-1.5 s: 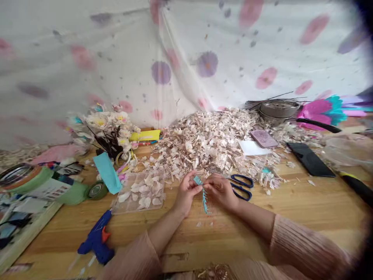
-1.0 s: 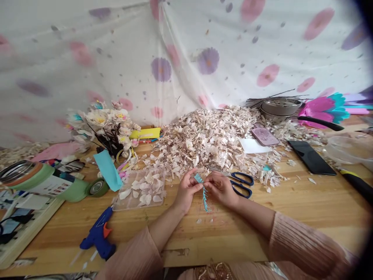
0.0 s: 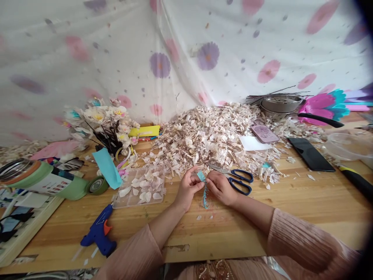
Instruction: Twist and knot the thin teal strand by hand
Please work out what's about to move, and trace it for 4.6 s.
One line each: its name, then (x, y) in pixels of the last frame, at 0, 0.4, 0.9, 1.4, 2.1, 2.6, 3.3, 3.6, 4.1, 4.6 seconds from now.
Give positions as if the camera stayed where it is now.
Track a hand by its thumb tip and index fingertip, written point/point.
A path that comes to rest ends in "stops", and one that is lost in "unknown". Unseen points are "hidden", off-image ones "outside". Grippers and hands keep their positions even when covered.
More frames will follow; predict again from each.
right hand: (206, 179)/(212, 188) (205, 178)/(214, 189) (208, 175)/(212, 185) (207, 179)/(211, 187) (207, 177)/(212, 187) (207, 180)/(212, 188) (207, 178)/(214, 187) (207, 178)/(208, 183) (204, 180)/(207, 187) (204, 181)/(203, 180)

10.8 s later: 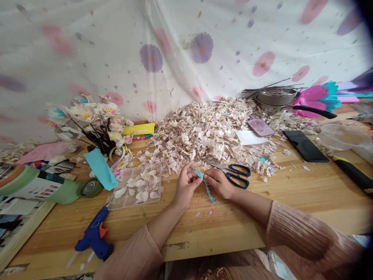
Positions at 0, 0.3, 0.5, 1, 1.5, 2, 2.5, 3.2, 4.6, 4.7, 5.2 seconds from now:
right hand: (202, 175)/(211, 184) (204, 173)/(209, 182) (202, 175)/(203, 179) (202, 176)/(204, 182) (201, 175)/(201, 178) (201, 177)/(201, 180) (202, 175)/(204, 182) (203, 174)/(211, 184) stops

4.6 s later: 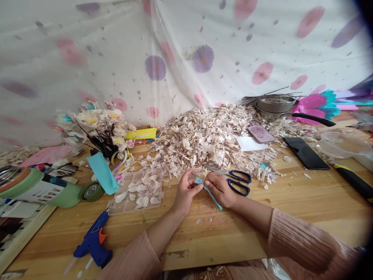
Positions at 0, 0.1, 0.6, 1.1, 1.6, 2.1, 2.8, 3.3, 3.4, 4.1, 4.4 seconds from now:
teal fringed paper strip: (209, 192) (209, 191) (208, 192) (206, 192) (205, 191) (207, 190) (208, 191) (208, 190) (208, 190) (208, 191) (201, 194)
right hand: (205, 181)/(211, 190) (205, 181)/(211, 189) (203, 182)/(210, 190) (205, 180)/(211, 191) (203, 182)/(205, 187) (204, 180)/(210, 189) (202, 182)/(204, 186) stops

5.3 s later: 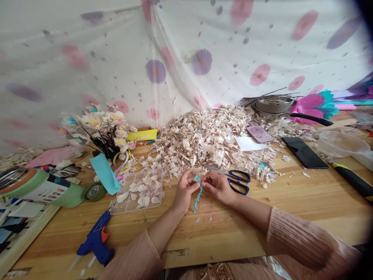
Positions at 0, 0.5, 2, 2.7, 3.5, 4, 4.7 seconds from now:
right hand: (201, 182)/(202, 184) (201, 182)/(201, 184) (203, 181)/(211, 190) (203, 180)/(206, 186) (203, 179)/(210, 189) stops

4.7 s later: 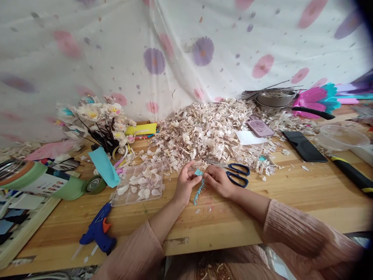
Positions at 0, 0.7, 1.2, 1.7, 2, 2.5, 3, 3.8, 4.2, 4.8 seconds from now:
right hand: (202, 173)/(209, 183) (203, 171)/(206, 177) (203, 172)/(205, 176) (203, 173)/(205, 179) (203, 173)/(205, 180) (203, 174)/(207, 182) (202, 172)/(208, 181) (201, 174)/(198, 174) stops

